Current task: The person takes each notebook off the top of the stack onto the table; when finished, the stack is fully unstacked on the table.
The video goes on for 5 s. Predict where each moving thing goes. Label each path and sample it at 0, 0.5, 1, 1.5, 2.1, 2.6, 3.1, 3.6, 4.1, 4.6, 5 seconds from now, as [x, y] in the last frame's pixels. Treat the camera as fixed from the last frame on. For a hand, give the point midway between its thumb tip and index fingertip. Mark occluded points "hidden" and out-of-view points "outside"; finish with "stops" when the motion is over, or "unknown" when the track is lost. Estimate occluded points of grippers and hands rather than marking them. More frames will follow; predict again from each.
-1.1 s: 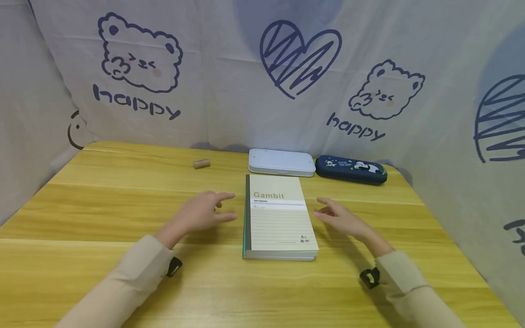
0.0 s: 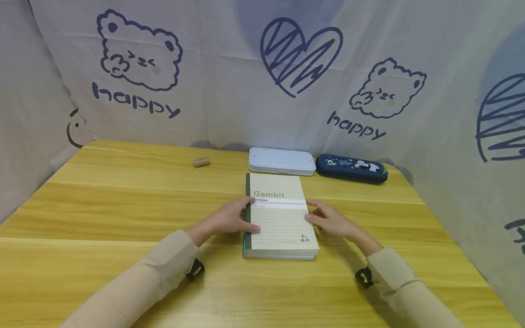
beige Gambit notebook: [279, 210] [278, 209] [274, 209] [270, 209] [265, 211] [257, 209] [232, 193] [207, 191] [207, 202] [210, 209] [209, 211]
left hand: [256, 209] [256, 210] [251, 210] [246, 209] [244, 212] [234, 204] [210, 194] [189, 195] [189, 202] [193, 210] [195, 215]

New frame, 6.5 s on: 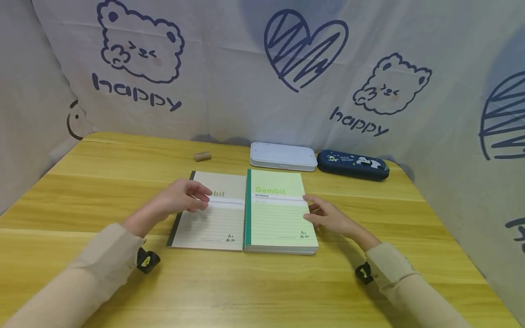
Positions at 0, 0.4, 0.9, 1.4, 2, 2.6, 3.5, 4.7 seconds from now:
green Gambit notebook: [280, 207] [280, 207] [280, 207] [280, 207] [279, 207] [275, 206] [260, 209] [231, 196]
left hand: [210, 198] [228, 198] [249, 203] [256, 206] [257, 208] [251, 206] [241, 211] [211, 199]

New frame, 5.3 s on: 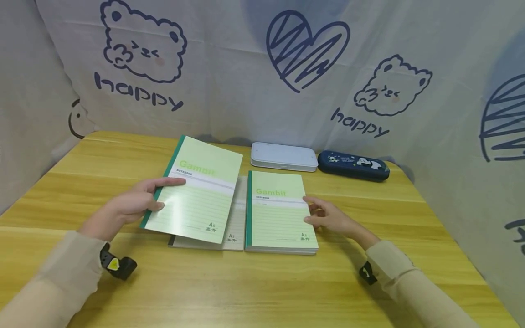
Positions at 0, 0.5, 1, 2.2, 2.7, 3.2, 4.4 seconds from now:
green Gambit notebook: [196, 189] [158, 182] [140, 187] [144, 199] stops
left hand: [179, 194] [145, 188] [128, 194] [130, 201] [125, 199] [127, 190] [196, 186]

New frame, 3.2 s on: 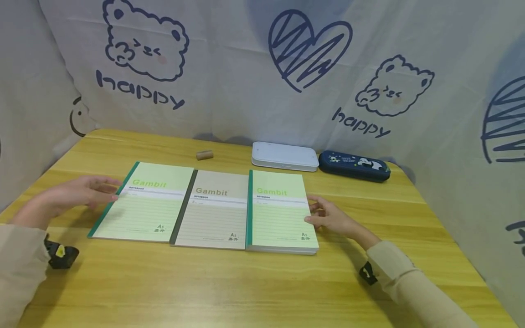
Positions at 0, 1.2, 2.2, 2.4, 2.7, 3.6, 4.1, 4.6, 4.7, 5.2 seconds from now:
green Gambit notebook: [281, 209] [281, 209] [281, 209] [281, 209] [281, 209] [281, 208] [276, 208] [270, 208] [267, 208] [256, 210]
left hand: [128, 188] [197, 185] [247, 194] [252, 197] [258, 200] [262, 208] unknown

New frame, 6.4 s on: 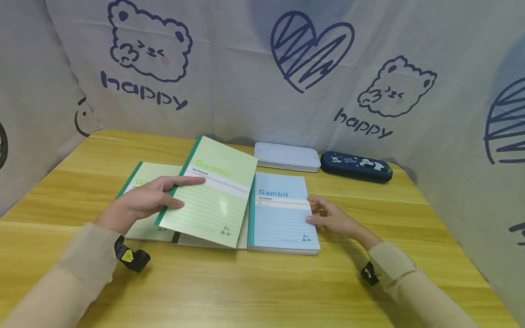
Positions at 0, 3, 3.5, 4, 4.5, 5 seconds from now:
green Gambit notebook: [210, 190] hidden [67, 205] stops

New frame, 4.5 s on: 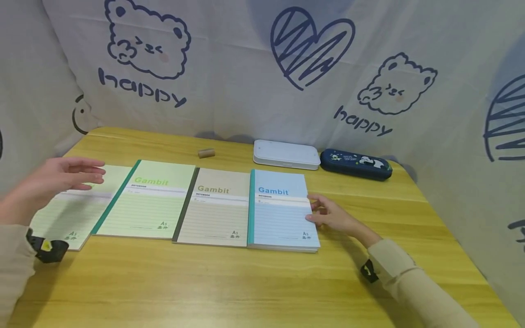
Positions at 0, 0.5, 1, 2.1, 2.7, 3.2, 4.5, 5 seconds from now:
blue Gambit notebook: [283, 208] [283, 208] [283, 208] [283, 208] [283, 208] [282, 208] [271, 208] [256, 209]
left hand: [109, 169] [149, 167] [198, 167] [252, 191] [259, 199] [260, 202] [251, 204] [243, 203]

